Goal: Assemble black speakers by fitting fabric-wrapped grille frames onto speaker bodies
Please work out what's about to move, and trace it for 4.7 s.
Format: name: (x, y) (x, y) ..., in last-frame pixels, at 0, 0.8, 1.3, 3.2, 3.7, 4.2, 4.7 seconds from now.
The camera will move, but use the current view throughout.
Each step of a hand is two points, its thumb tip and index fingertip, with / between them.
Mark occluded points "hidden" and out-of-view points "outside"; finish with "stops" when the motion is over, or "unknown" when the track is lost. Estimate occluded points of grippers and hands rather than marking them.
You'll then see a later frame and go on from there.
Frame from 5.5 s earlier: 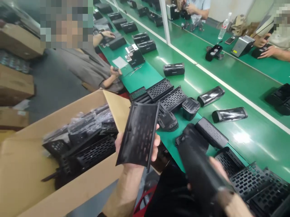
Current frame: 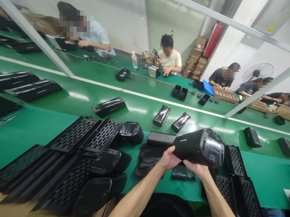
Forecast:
black speaker body: (198, 148) (183, 159) (186, 165) (266, 164) hidden hidden hidden
fabric-lined black grille frame: (195, 159) (181, 171) (185, 173) (269, 164) hidden hidden hidden
left hand: (173, 146)/(179, 135) (168, 162)/(168, 140) (172, 154)/(172, 146) (175, 147)/(171, 148) (161, 171)/(160, 174) (158, 168)/(159, 172) (156, 157)/(157, 158)
right hand: (186, 159)/(200, 136) (198, 176)/(204, 151) (201, 163)/(200, 154) (274, 172)/(274, 172) unknown

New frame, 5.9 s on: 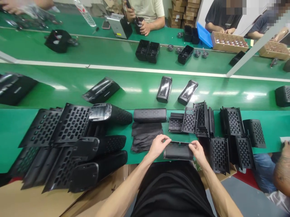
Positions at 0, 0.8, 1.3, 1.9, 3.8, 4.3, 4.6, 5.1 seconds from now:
black speaker body: (188, 92) (188, 92) (188, 92) (188, 92) (203, 77) (198, 91) (161, 121) (142, 133)
black perforated grille frame: (178, 151) (176, 146) (175, 145) (174, 144) (153, 121) (160, 119) (164, 122) (165, 124)
black fabric sheet: (178, 153) (176, 147) (175, 147) (174, 144) (153, 121) (159, 120) (162, 122) hidden
left hand: (169, 140)/(169, 141) (166, 137)/(166, 135) (162, 138)/(163, 133) (158, 138)/(160, 131) (146, 112)/(166, 116) (145, 113)/(170, 110) (154, 122)/(168, 110) (154, 126)/(164, 106)
right hand: (189, 144)/(191, 145) (189, 140)/(190, 136) (191, 140)/(190, 135) (192, 145)/(189, 143) (206, 75)/(206, 78) (216, 93)/(200, 94) (178, 114)/(186, 87) (173, 122)/(176, 93)

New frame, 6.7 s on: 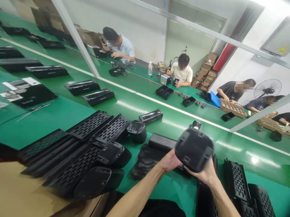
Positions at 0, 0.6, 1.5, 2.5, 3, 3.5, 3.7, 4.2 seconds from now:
black speaker body: (194, 149) (190, 154) (191, 162) (213, 140) (219, 141) (222, 142) stops
black perforated grille frame: (188, 160) (188, 164) (188, 173) (212, 144) (221, 141) (224, 142) stops
black perforated grille frame: (193, 163) (193, 163) (193, 163) (193, 163) (193, 160) (174, 190) (172, 189) (169, 187)
left hand: (176, 147)/(186, 141) (172, 160)/(172, 137) (174, 161)/(174, 145) (191, 137)/(188, 131) (186, 150)/(188, 149) (166, 190)/(160, 191) (163, 193)/(160, 194) (159, 157)/(159, 159)
right hand: (189, 163)/(201, 138) (205, 166)/(210, 144) (203, 173)/(207, 157) (224, 147)/(225, 143) (224, 146)/(220, 145) unknown

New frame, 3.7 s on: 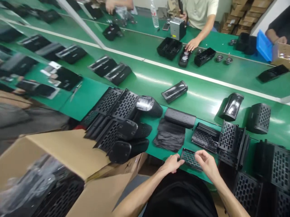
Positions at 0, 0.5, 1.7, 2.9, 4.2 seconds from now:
black perforated grille frame: (190, 160) (187, 160) (193, 163) (199, 166) (205, 159)
black fabric sheet: (170, 135) (171, 136) (193, 159) (200, 168) (206, 161)
left hand: (183, 159)/(180, 159) (177, 131)/(178, 132) (185, 159)/(183, 162) (186, 154)/(183, 148) (189, 150)/(187, 145)
right hand: (194, 156)/(195, 158) (186, 155)/(188, 157) (200, 160)/(203, 159) (216, 163)/(213, 158) (217, 162)/(219, 153)

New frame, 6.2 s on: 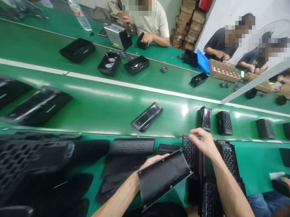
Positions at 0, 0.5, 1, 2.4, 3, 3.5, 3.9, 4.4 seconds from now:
black speaker body: (205, 119) (204, 116) (197, 111) (144, 204) outside (188, 200) (154, 203) (163, 198)
black perforated grille frame: hidden (151, 148) (149, 147) (142, 194) outside (157, 209) (159, 204) (166, 201)
right hand: (193, 132)/(193, 131) (202, 115)/(209, 115) (195, 110)/(200, 106) (156, 200)/(171, 136) outside/(206, 168) (159, 209)/(182, 159) (186, 178)/(177, 160) (192, 190)/(199, 154)

